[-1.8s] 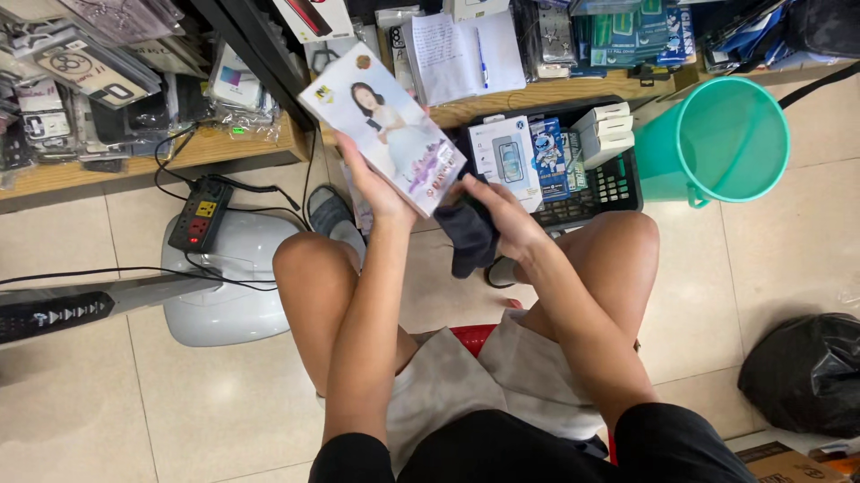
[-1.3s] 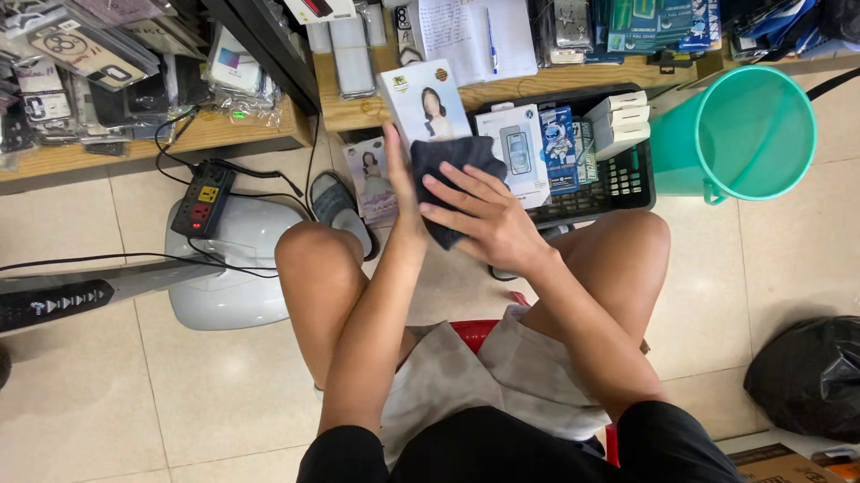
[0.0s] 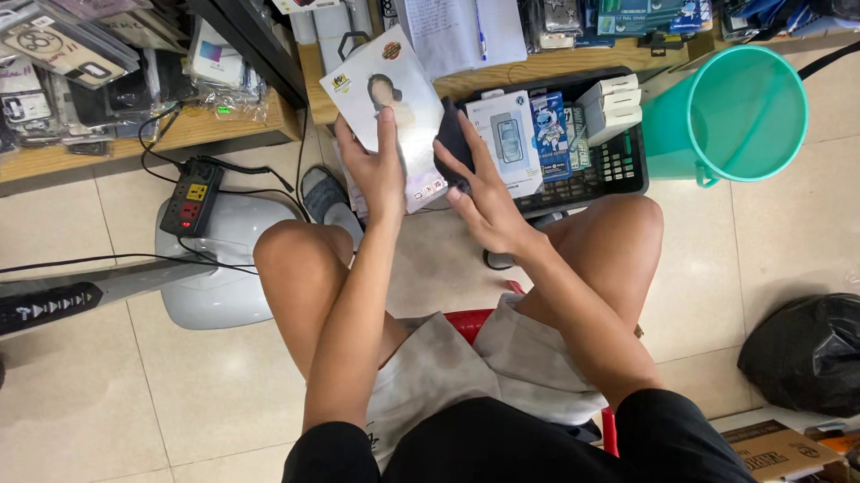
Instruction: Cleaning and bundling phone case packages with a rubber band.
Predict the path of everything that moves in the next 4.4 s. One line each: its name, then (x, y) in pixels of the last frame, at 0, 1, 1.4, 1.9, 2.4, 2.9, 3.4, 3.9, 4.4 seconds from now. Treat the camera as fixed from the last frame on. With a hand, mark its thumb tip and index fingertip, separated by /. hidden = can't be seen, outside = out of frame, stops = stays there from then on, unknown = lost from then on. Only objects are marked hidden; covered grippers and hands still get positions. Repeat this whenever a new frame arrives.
white phone case package with girl picture: (392, 118) (419, 125) (415, 120) (464, 164) (455, 137) (488, 133) (488, 139) (470, 137) (401, 125)
black cleaning cloth: (451, 145) (485, 159) (445, 179) (493, 130) (523, 120) (518, 125) (526, 128) (498, 170) (488, 172)
left hand: (384, 113)/(362, 100) (400, 99)/(372, 94) (409, 108)/(389, 95) (467, 155)/(491, 140) (434, 129)/(457, 125) (482, 155)/(483, 155) (469, 164)/(485, 128) (447, 177)/(461, 133) (399, 118)/(394, 102)
right hand: (450, 190)/(436, 142) (535, 139)/(478, 107) (424, 191)/(433, 145) (476, 163)/(494, 105) (569, 113)/(540, 105) (568, 89)/(525, 76) (538, 115)/(521, 83) (498, 142)/(509, 115) (532, 139)/(500, 116)

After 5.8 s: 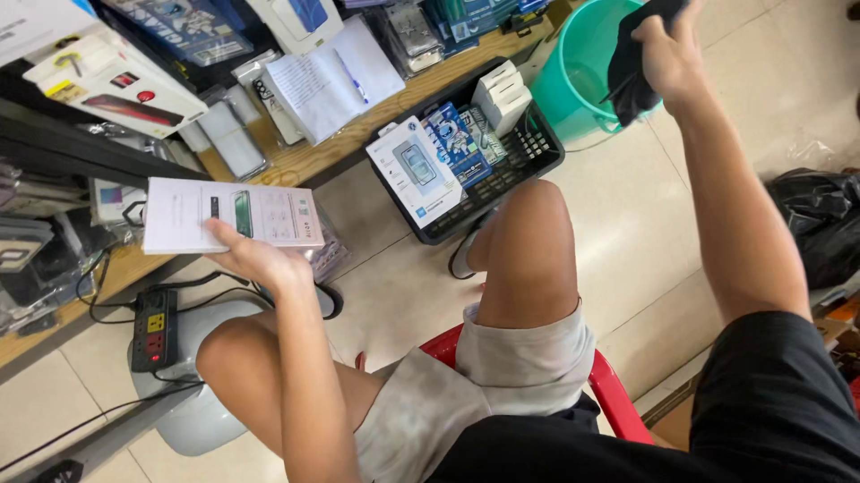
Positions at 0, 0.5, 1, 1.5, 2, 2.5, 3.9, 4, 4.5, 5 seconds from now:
white phone case package with girl picture: (234, 217) (266, 219) (260, 227) (277, 215) (282, 214) (275, 221) (304, 242) (304, 241) (290, 226) hidden
black cleaning cloth: (637, 60) (646, 60) (653, 59) (582, 86) stops
stack of white phone case packages: (327, 252) (327, 252) (327, 252) (327, 252) (327, 252) (327, 252) (332, 257) (331, 254) (315, 213) (548, 279)
left hand: (213, 223)/(192, 227) (253, 223)/(232, 224) (247, 231)/(226, 229) (267, 215)/(249, 212) (279, 193)/(261, 211) (303, 199)/(282, 212) (283, 221)/(278, 239) (284, 222)/(279, 239) (286, 232)/(255, 211) (492, 392)/(469, 214)

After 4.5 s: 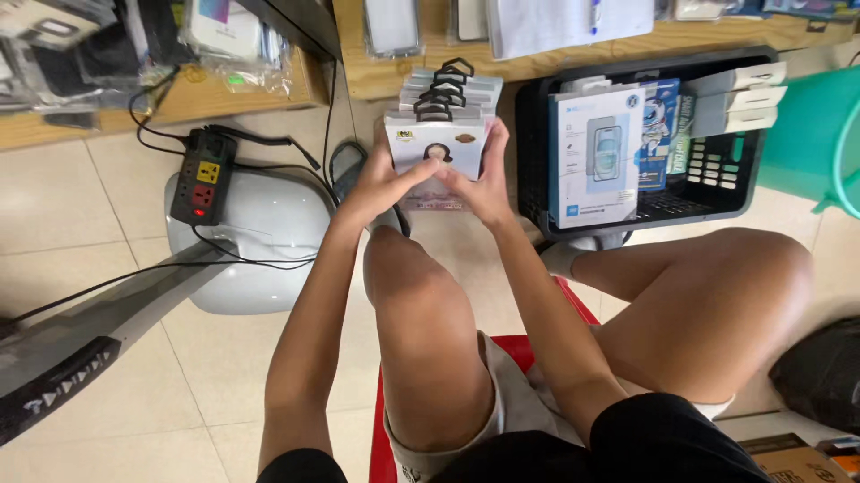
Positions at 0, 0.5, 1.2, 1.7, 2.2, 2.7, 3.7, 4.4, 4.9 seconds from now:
stack of white phone case packages: (445, 131) (742, 412) (819, 447) (825, 421) (824, 415) (833, 416) (811, 425) (817, 448) (832, 431)
left hand: (438, 173)/(406, 119) outside outside outside outside outside outside outside outside
right hand: (432, 171)/(484, 116) (656, 354)/(714, 322) outside outside outside outside outside outside outside

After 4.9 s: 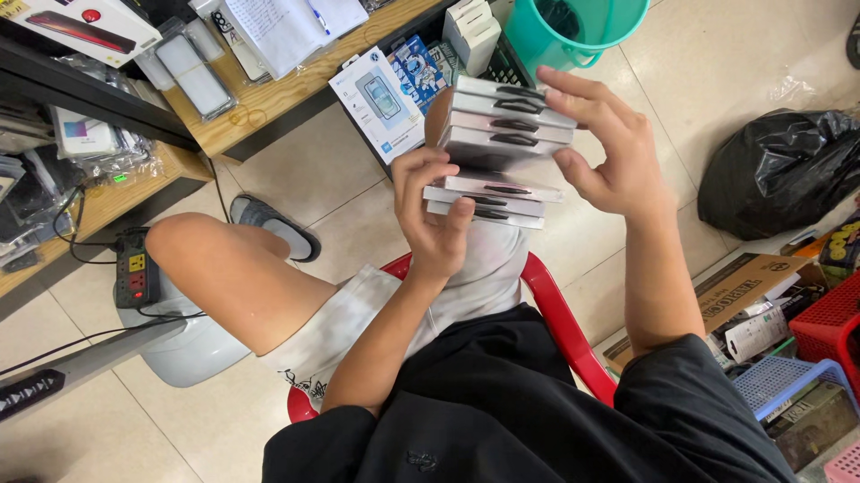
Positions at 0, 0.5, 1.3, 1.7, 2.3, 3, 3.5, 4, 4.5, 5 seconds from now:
stack of white phone case packages: (500, 153) (500, 138) (501, 140) (500, 132) (504, 123) (504, 118) (503, 131) (498, 151) (507, 147) (502, 132)
left hand: (469, 198)/(459, 172) (461, 189)/(449, 151) (469, 182)/(438, 132) (453, 180)/(448, 141) (439, 181)/(461, 180) (462, 149)/(443, 137) (452, 155)/(449, 146) (448, 177)/(442, 163) (449, 204)/(441, 194) (465, 170)/(460, 160)
right hand: (549, 156)/(541, 94) (526, 151)/(548, 88) (550, 181)/(542, 90) (534, 168)/(546, 77) (523, 140)/(558, 82) (563, 153)/(542, 81) (554, 144)/(543, 112) (541, 172)/(544, 140) (558, 143)/(562, 119) (561, 137)/(558, 113)

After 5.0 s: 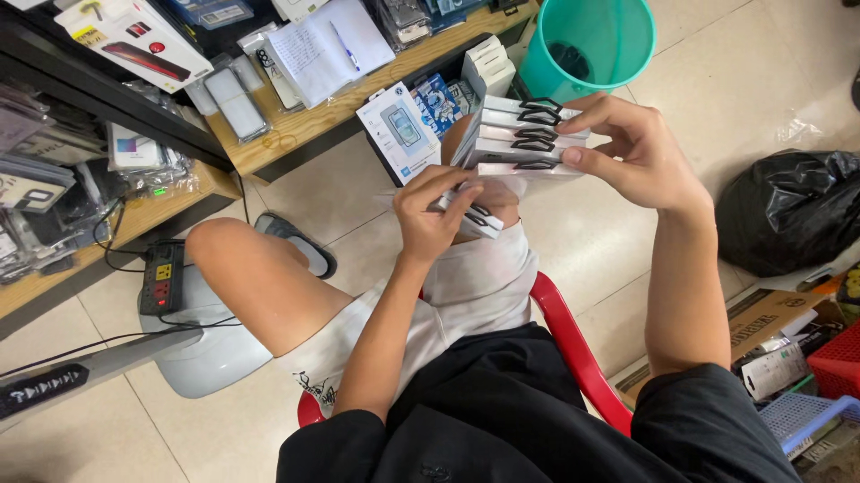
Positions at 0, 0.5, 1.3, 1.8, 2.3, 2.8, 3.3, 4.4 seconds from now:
stack of white phone case packages: (513, 150) (512, 156) (512, 158) (511, 157) (509, 163) (513, 159) (513, 167) (515, 182)
left hand: (479, 183)/(474, 174) (472, 179)/(457, 167) (470, 172)/(465, 155) (455, 164)/(451, 140) (461, 172)/(452, 176) (451, 157)/(462, 126) (492, 226)/(471, 101) (498, 233)/(464, 117)
right hand: (567, 156)/(564, 135) (543, 198)/(552, 146) (530, 188)/(552, 141) (530, 171)/(548, 129) (533, 202)/(542, 148) (536, 202)/(546, 146) (520, 219)/(559, 149) (504, 241)/(570, 162)

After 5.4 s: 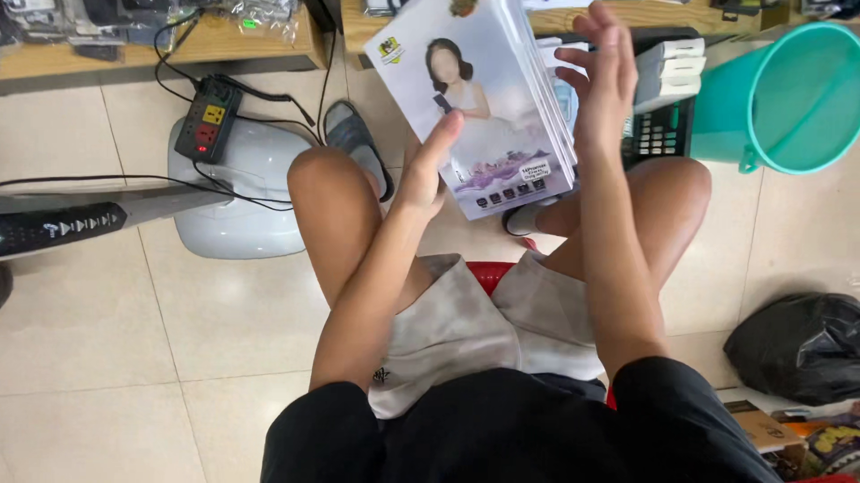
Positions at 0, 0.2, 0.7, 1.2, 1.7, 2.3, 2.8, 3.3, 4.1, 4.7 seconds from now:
stack of white phone case packages: (473, 105) (488, 86) (526, 71) (515, 53) (508, 67) (451, 39) (500, 85) (528, 55) (488, 103) (512, 108)
thin yellow rubber band: hidden hidden (399, 36) hidden hidden (656, 56) (607, 92) (552, 118) (488, 148) (492, 160)
left hand: (458, 118)/(466, 96) (463, 105)/(468, 89) (502, 82)/(506, 62) (499, 58)/(497, 40) (452, 60)/(503, 62) (392, 66)/(436, 33) (493, 117)/(439, 34) (498, 79)/(422, 16) (388, 40)/(378, 54) (421, 64)/(405, 42)
right hand: (611, 34)/(591, 9) (484, 26)/(481, 37) (417, 51)/(419, 67) (454, 65)/(459, 76) (536, 95)/(533, 115) (615, 78)/(619, 67) (522, 109)/(541, 19) (510, 116)/(590, 37) (486, 152)/(504, 63) (510, 147)/(533, 67)

